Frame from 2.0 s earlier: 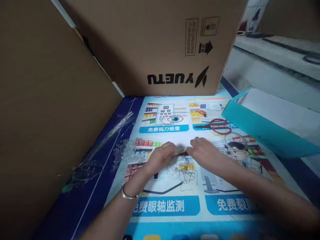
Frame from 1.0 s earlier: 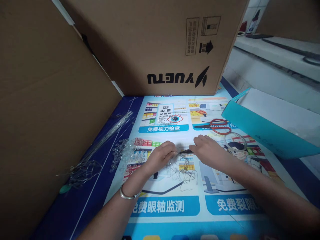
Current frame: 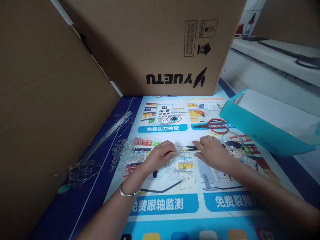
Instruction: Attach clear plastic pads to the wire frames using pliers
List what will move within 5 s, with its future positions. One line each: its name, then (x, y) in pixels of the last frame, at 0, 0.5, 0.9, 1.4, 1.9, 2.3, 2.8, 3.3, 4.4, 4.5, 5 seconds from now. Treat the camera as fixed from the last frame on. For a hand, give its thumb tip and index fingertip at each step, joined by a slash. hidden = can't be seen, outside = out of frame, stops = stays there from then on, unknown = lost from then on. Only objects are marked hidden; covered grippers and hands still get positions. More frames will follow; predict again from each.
right hand: (196, 154)/(195, 143) (187, 170)/(181, 159) (190, 174)/(183, 167) (189, 178)/(185, 169) (193, 168)/(188, 167) (192, 167)/(187, 166) (193, 163)/(190, 162) (186, 166)/(186, 168) (185, 166)/(184, 169) (185, 167)/(184, 171) (183, 168)/(180, 166)

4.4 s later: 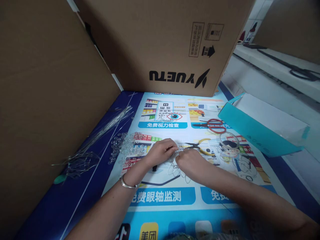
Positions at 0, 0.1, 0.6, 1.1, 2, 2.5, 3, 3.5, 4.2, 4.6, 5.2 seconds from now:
wire frame with clear pads: (177, 153) (176, 154) (174, 157) (181, 153) stops
left hand: (177, 148)/(177, 151) (176, 149)/(178, 151) (177, 149)/(177, 151) (177, 149)/(177, 151) (179, 151)/(181, 151) (183, 152)/(184, 151) (182, 151)/(186, 149) (182, 150)/(184, 149) (184, 152)/(186, 152) stops
right hand: (184, 162)/(183, 164) (184, 163)/(183, 167) (182, 163)/(179, 161) (194, 158)/(196, 160) (188, 162)/(185, 155) stops

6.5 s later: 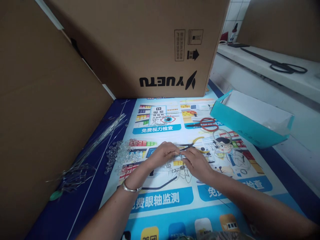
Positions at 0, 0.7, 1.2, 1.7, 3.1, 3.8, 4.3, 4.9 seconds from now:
yellow-handled pliers: (193, 144) (193, 144) (192, 146) (192, 153) (190, 154) stops
right hand: (185, 159)/(181, 152) (186, 159)/(182, 152) (197, 149)/(195, 143) (192, 159)/(193, 153) (191, 159)/(191, 155) stops

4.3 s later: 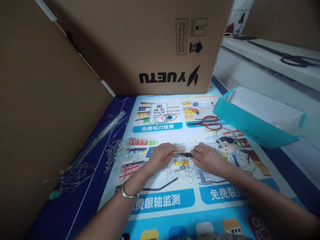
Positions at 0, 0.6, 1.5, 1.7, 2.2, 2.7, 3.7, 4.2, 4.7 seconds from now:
yellow-handled pliers: (190, 155) (190, 155) (191, 155) (191, 155) (192, 152) (197, 144) stops
wire frame with clear pads: (177, 156) (177, 156) (178, 156) (178, 156) (178, 155) (174, 153) (174, 152) (171, 151) (171, 149)
bunch of loose wire frames: (186, 171) (186, 171) (186, 171) (186, 171) (186, 171) (186, 171) (194, 166) (197, 166) (199, 168)
left hand: (177, 152)/(178, 153) (177, 152)/(178, 153) (176, 152)/(178, 153) (176, 152)/(179, 153) (176, 151)/(178, 152) (168, 146)/(170, 145) (167, 146)/(169, 146) (165, 142)/(165, 143) (164, 143)/(166, 143)
right hand: (193, 158)/(192, 156) (193, 158)/(192, 156) (193, 158)/(193, 156) (193, 159)/(193, 156) (194, 156)/(193, 152) (197, 150)/(196, 140) (197, 162)/(195, 161) (199, 167)/(204, 168) (200, 162)/(201, 163)

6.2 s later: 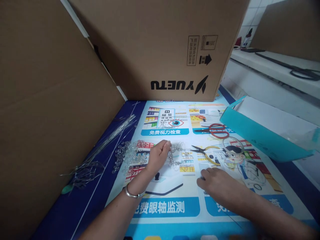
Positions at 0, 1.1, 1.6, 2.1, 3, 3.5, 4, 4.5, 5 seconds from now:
left hand: (169, 143)/(172, 148) (202, 189)/(199, 181) (200, 186)/(197, 184) (194, 180)/(194, 181) (195, 173)/(195, 177) (200, 170)/(200, 176) (201, 174)/(198, 176) (201, 173)/(196, 175) (196, 166)/(195, 170)
right hand: (209, 186)/(204, 186) (207, 179)/(206, 179) (211, 185)/(207, 185) (211, 179)/(209, 181) (206, 171)/(208, 175) (205, 169)/(207, 174) (203, 168)/(203, 172) (200, 167)/(200, 171) (202, 165)/(198, 164)

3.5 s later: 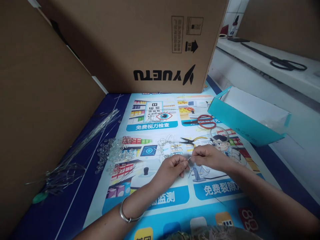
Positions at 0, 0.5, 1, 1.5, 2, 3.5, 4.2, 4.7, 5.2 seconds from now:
wire frame with clear pads: (167, 146) (167, 146) (167, 146) (167, 146) (167, 146) (173, 150) (165, 143) (167, 146) (166, 150)
left hand: (188, 160)/(189, 166) (189, 164)/(187, 166) (189, 163)/(184, 165) (184, 157)/(183, 161) (184, 157)/(184, 160) (172, 146)/(172, 147) (168, 130)/(169, 133) (166, 131)/(168, 133) (160, 141)/(160, 145)
right hand: (193, 159)/(195, 163) (191, 158)/(191, 161) (188, 157)/(188, 161) (190, 155)/(186, 155) (189, 156)/(187, 156) (203, 150)/(198, 141) (172, 130)/(171, 131) (172, 132)/(173, 134) (170, 136)/(169, 139)

